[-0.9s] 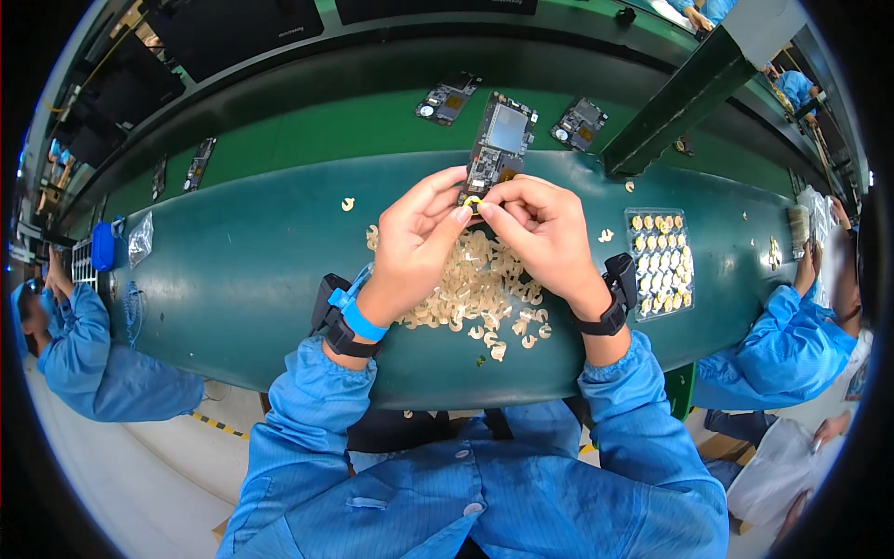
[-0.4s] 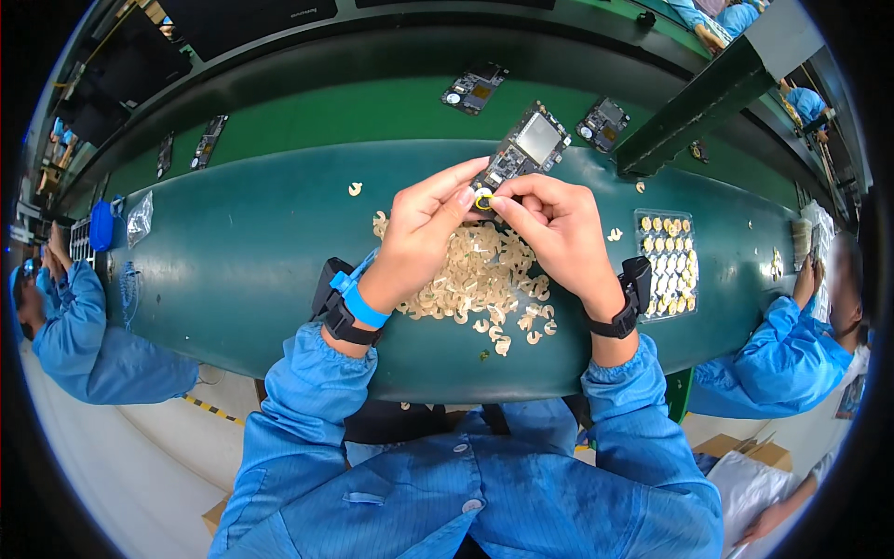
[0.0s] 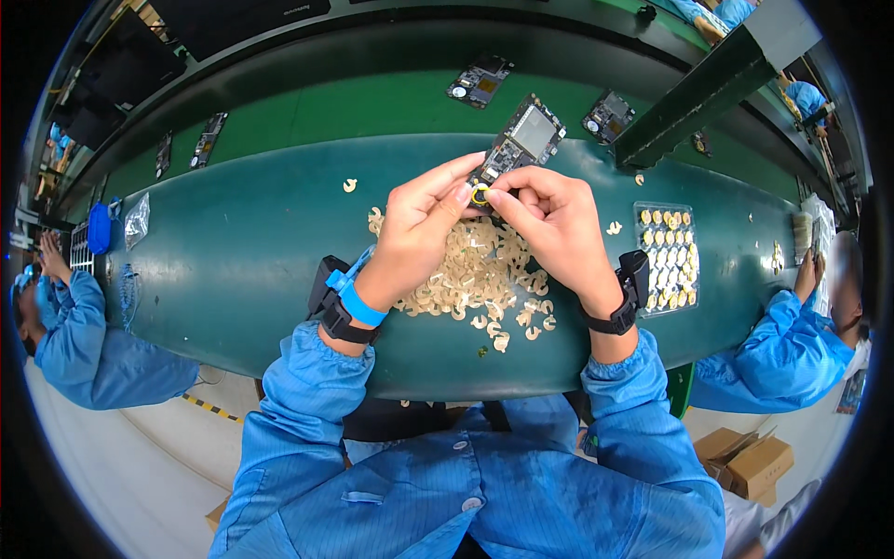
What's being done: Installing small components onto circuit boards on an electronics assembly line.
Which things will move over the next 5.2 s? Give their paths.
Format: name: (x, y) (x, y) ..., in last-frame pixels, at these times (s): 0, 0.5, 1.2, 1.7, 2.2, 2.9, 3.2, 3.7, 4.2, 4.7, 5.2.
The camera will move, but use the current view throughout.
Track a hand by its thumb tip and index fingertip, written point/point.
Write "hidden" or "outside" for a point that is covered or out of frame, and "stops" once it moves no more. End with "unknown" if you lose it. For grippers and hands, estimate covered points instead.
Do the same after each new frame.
black circuit board with silver shield: (517, 151) (515, 148) (510, 143) (515, 142) (518, 138) (504, 137) (505, 139) (505, 141) (505, 140) (503, 136) (516, 153)
yellow-rimmed coin cell battery: (481, 194) (478, 192) (473, 184) (479, 184) (481, 183) (474, 183) (470, 180) (469, 182) (469, 183) (468, 182) (479, 195)
left hand: (469, 187)/(480, 155) (476, 194)/(479, 153) (468, 183)/(477, 144) (472, 188)/(479, 147) (474, 191)/(481, 147) (467, 180)/(469, 145) (464, 177)/(468, 141) (463, 176)/(467, 142) (462, 180)/(468, 141) (468, 179)/(469, 138) (474, 193)/(481, 155)
right hand: (498, 198)/(501, 193) (494, 197)/(497, 194) (488, 198)/(489, 180) (494, 198)/(496, 182) (495, 197)/(499, 182) (493, 198)/(489, 178) (502, 199)/(487, 176) (501, 203)/(486, 181) (500, 203)/(486, 181) (498, 200)/(483, 177) (490, 193)/(497, 164)

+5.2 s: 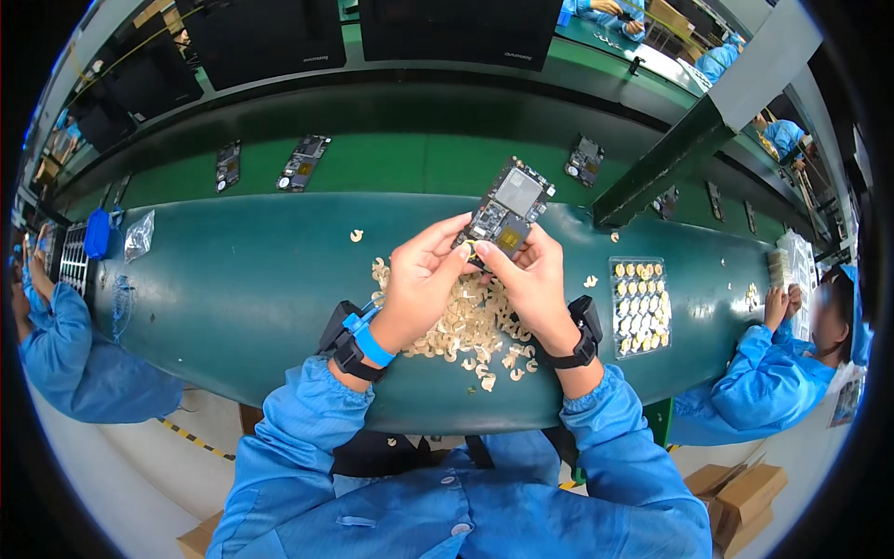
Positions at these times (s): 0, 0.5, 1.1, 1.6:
left hand: (466, 246)/(474, 213) (470, 246)/(477, 213) (462, 233)/(477, 203) (447, 224)/(477, 199)
right hand: (480, 247)/(487, 221) (480, 243)/(485, 221) (501, 226)/(497, 213) (500, 226)/(500, 209)

